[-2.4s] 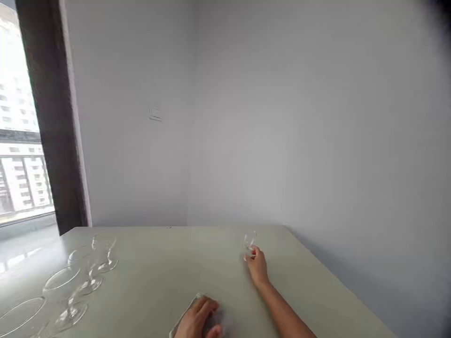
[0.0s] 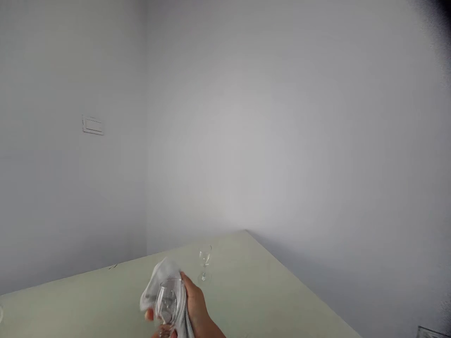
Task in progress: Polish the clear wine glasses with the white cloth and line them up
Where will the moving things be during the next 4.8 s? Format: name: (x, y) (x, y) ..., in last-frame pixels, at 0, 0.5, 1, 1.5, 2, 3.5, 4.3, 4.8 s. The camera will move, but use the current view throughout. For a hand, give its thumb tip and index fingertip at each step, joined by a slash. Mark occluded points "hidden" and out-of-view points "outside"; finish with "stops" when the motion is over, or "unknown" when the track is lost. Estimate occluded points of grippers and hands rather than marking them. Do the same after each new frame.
white cloth: (166, 291) (145, 306) (191, 293) (160, 328) (156, 337) (157, 335) (148, 294) (149, 311)
clear wine glass: hidden hidden (166, 312) (148, 310) (141, 325) (140, 322) (139, 329) (134, 315)
right hand: (183, 268)/(170, 288) (158, 305)/(163, 321) (192, 259)/(198, 277) (163, 296)/(163, 308) (154, 333)/outside outside/(148, 334) outside (150, 308)/(139, 325)

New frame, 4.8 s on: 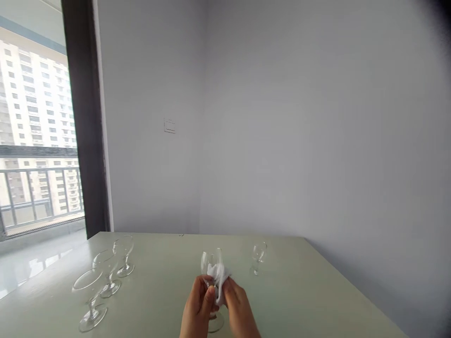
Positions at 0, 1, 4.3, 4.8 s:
white cloth: (219, 279) (213, 295) hidden (202, 314)
clear wine glass: (212, 277) (194, 264) (280, 257) (280, 257)
clear wine glass: (89, 296) (89, 296) (103, 289) (196, 299)
left hand: (212, 283)/(214, 284) (200, 271)/(201, 267) (116, 298)/(115, 291) (185, 306)/(191, 292)
right hand: (221, 277)/(211, 285) (212, 296)/(207, 289) unknown

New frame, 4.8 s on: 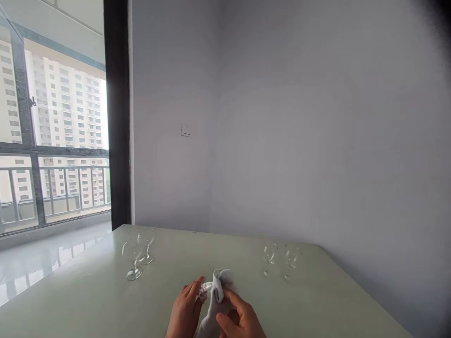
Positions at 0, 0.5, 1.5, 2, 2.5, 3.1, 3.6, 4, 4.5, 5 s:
white cloth: (217, 300) (221, 314) (234, 310) (234, 310) (229, 309) (223, 300) (234, 288) (235, 289) (240, 318) (221, 298)
clear wine glass: (212, 286) (219, 300) (231, 299) (235, 299) (224, 314) (222, 307) (236, 292) (233, 276) (215, 273) (211, 278)
left hand: (201, 294)/(206, 282) (201, 300)/(212, 292) (215, 302)/(221, 294) (213, 299)/(222, 291) (215, 316)/(207, 335) (214, 323)/(204, 329) (222, 299)/(222, 309) (222, 282)/(228, 293) (216, 282)/(221, 287) (219, 289)/(220, 296)
right hand: (217, 313)/(213, 289) (217, 323)/(210, 308) (230, 318)/(227, 313) (230, 311)/(229, 310) outside/(215, 326) (222, 326)/(211, 317) (250, 281)/(233, 286) (221, 317)/(217, 295) (239, 310)/(237, 321) (225, 322)/(215, 307)

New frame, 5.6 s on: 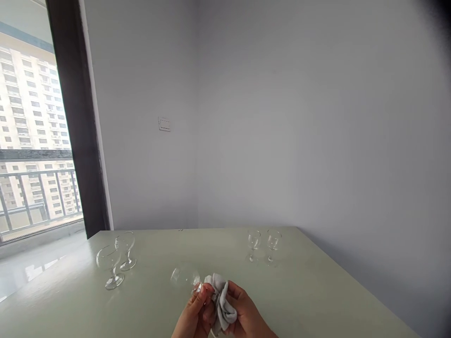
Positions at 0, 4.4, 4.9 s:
white cloth: (221, 301) (215, 334) (233, 283)
clear wine glass: (190, 282) (285, 245) (285, 245)
clear wine glass: (110, 266) (130, 276) (194, 276)
left hand: (204, 286)/(209, 295) (140, 273)/(138, 272) (185, 284)/(189, 267)
right hand: (221, 289)/(216, 294) (227, 325)/(236, 334) (234, 271)/(230, 271)

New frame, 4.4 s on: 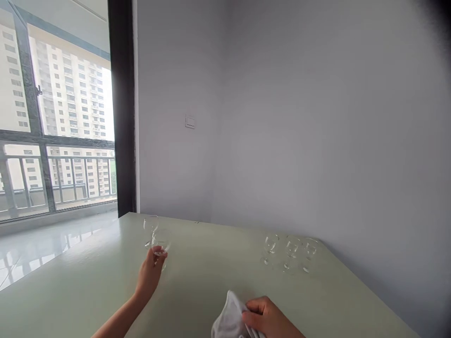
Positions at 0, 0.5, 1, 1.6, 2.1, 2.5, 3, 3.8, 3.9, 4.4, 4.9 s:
white cloth: (231, 319) (251, 277) (242, 284) (231, 293) (230, 294) (228, 295) (236, 281) (220, 281) (223, 278) (222, 261) hidden
clear wine glass: (160, 251) (216, 262) (220, 286) (220, 293) (221, 292) (219, 294) (223, 303) (221, 295) (227, 297) (212, 273) (209, 269)
left hand: (164, 252)/(162, 250) (203, 270)/(207, 254) (208, 284)/(218, 270) (209, 298)/(215, 289) (215, 296)/(215, 295) (218, 300)/(215, 291) (212, 293)/(221, 323) unknown
right hand: (243, 314)/(250, 325) (254, 266)/(248, 266) unknown

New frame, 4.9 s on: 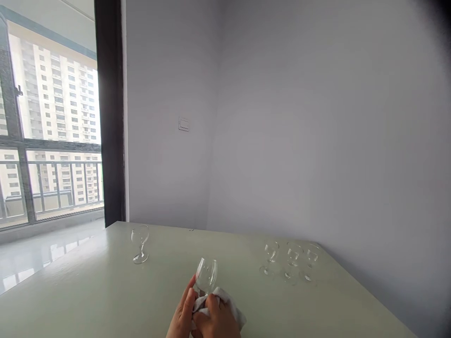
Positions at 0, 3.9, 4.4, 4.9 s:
white cloth: hidden (197, 337) (197, 337) (205, 309)
clear wine glass: (205, 284) (335, 270) stops
clear wine glass: (140, 243) (140, 243) (140, 246) (177, 260)
left hand: (193, 287)/(199, 277) (162, 270)/(159, 270) (145, 245)/(145, 245) (183, 264)/(182, 264)

